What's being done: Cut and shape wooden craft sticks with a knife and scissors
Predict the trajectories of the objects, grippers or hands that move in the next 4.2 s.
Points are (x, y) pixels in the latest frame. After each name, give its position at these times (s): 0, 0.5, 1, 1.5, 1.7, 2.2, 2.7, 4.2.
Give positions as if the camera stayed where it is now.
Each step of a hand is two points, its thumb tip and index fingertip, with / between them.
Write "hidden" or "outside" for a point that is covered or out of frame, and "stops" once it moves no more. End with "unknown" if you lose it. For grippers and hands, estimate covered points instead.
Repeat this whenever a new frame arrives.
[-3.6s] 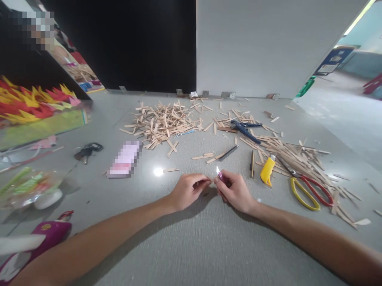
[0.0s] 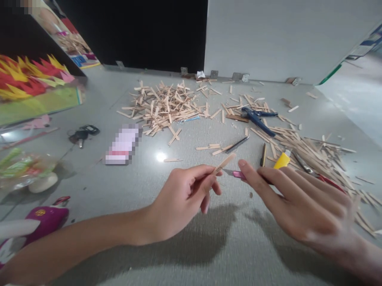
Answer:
maroon pen-style craft knife: (238, 175) (234, 178) (231, 178) (225, 176) (234, 172) (234, 184) (239, 198) (239, 193)
left hand: (217, 174)/(223, 190) (218, 176)/(218, 196) (213, 180)/(213, 195) (214, 182)/(212, 197) (223, 177)/(217, 170) (219, 176)/(214, 197) (219, 178)/(214, 202) (217, 192)/(221, 170)
right hand: (252, 174)/(238, 169) (251, 177)/(238, 165) (249, 181)/(235, 166) (245, 178)/(230, 167) (240, 174)/(223, 168) (227, 185)/(224, 201) (220, 189)/(226, 218) (230, 196)/(223, 214)

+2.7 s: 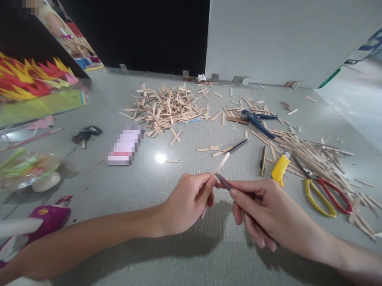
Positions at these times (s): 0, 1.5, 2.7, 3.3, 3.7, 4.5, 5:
wooden craft stick with a small slot: (219, 168) (219, 168) (218, 162) (219, 170) (217, 169) (213, 164) (211, 157)
maroon pen-style craft knife: (239, 199) (238, 194) (227, 176) (230, 184) (222, 184) (227, 181) (239, 166)
left hand: (219, 179)/(214, 203) (217, 192)/(221, 171) (216, 185)/(217, 164) (221, 182)/(222, 198) (216, 182)/(211, 203) (208, 169)/(203, 183) (215, 165)/(220, 161)
right hand: (220, 189)/(226, 218) (230, 197)/(222, 215) (243, 187)/(227, 172) (238, 184)/(240, 209) (236, 211)/(218, 208) (243, 193)/(228, 197) (248, 162)/(248, 173)

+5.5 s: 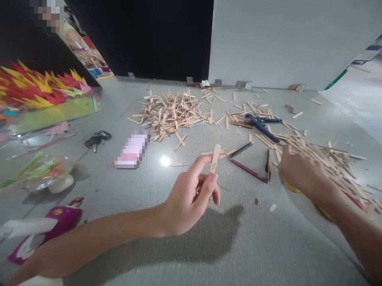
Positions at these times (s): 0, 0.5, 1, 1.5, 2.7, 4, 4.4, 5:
wooden craft stick with a small slot: (214, 162) (208, 158) (208, 163) (213, 171) (214, 173) (220, 171) (219, 177) (213, 183)
yellow utility knife: (289, 185) (289, 158) (263, 179) (246, 205) (243, 207) (279, 168) (281, 157) (281, 157)
left hand: (219, 173)/(225, 162) (213, 168)/(218, 159) (217, 165)/(209, 166) (223, 177)/(220, 175) (223, 181)/(219, 177) (224, 177)/(218, 183) (221, 181)/(222, 179) (218, 197)/(220, 177)
right hand: (283, 159)/(280, 156) (280, 149)/(284, 129) (249, 173)/(250, 169) (230, 189)/(230, 184) (225, 192)/(222, 189) (278, 153)/(263, 151) (246, 166)/(241, 166) (245, 166)/(236, 163)

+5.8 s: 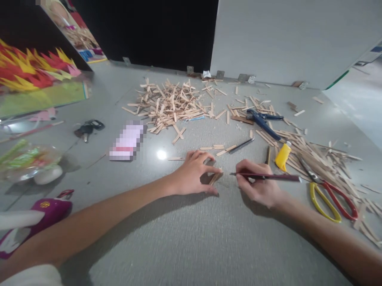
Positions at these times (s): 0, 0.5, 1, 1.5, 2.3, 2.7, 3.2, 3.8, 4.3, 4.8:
wooden craft stick with a small slot: (214, 179) (214, 179) (215, 185) (214, 186) (216, 185) (216, 185) (216, 185) (216, 187) stops
maroon pen-style craft knife: (267, 177) (254, 177) (254, 181) (231, 157) stops
yellow and black pencil: (268, 156) (268, 156) (268, 156) (268, 156) (253, 176) (252, 165) (282, 186) (240, 188) (235, 186) (232, 190)
left hand: (218, 196)/(222, 175) (220, 197)/(224, 174) (217, 197)/(223, 175) (216, 199)/(222, 173) (216, 200)/(220, 179) (216, 200)/(220, 179) (221, 203)/(223, 178) (215, 201)/(225, 177) (217, 202)/(226, 178) (218, 202)/(226, 186)
right hand: (237, 173)/(238, 179) (220, 177)/(227, 184) (221, 177)/(228, 184) (272, 154)/(259, 150) (257, 163)/(243, 166) (254, 155)/(246, 153) (249, 166)/(255, 178) (219, 182)/(226, 193) stops

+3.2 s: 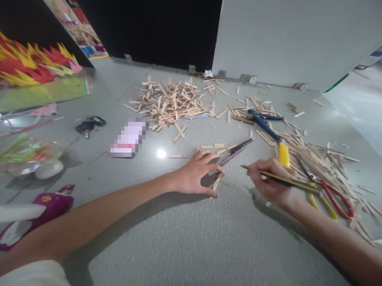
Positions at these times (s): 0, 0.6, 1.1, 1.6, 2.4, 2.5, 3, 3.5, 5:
yellow and black pencil: (284, 180) (244, 184) (241, 182) (238, 185) (243, 184) (242, 184) (242, 191) (243, 195) (243, 190)
left hand: (221, 201)/(223, 176) (215, 199)/(225, 176) (216, 200)/(226, 177) (218, 200)/(225, 184) (218, 200)/(224, 185) (218, 200)/(223, 185) (217, 198)/(222, 185) (213, 196)/(217, 186) (219, 196)/(222, 185)
right hand: (250, 165)/(255, 176) (219, 180)/(226, 191) (217, 178)/(226, 190) (217, 179)/(224, 191) stops

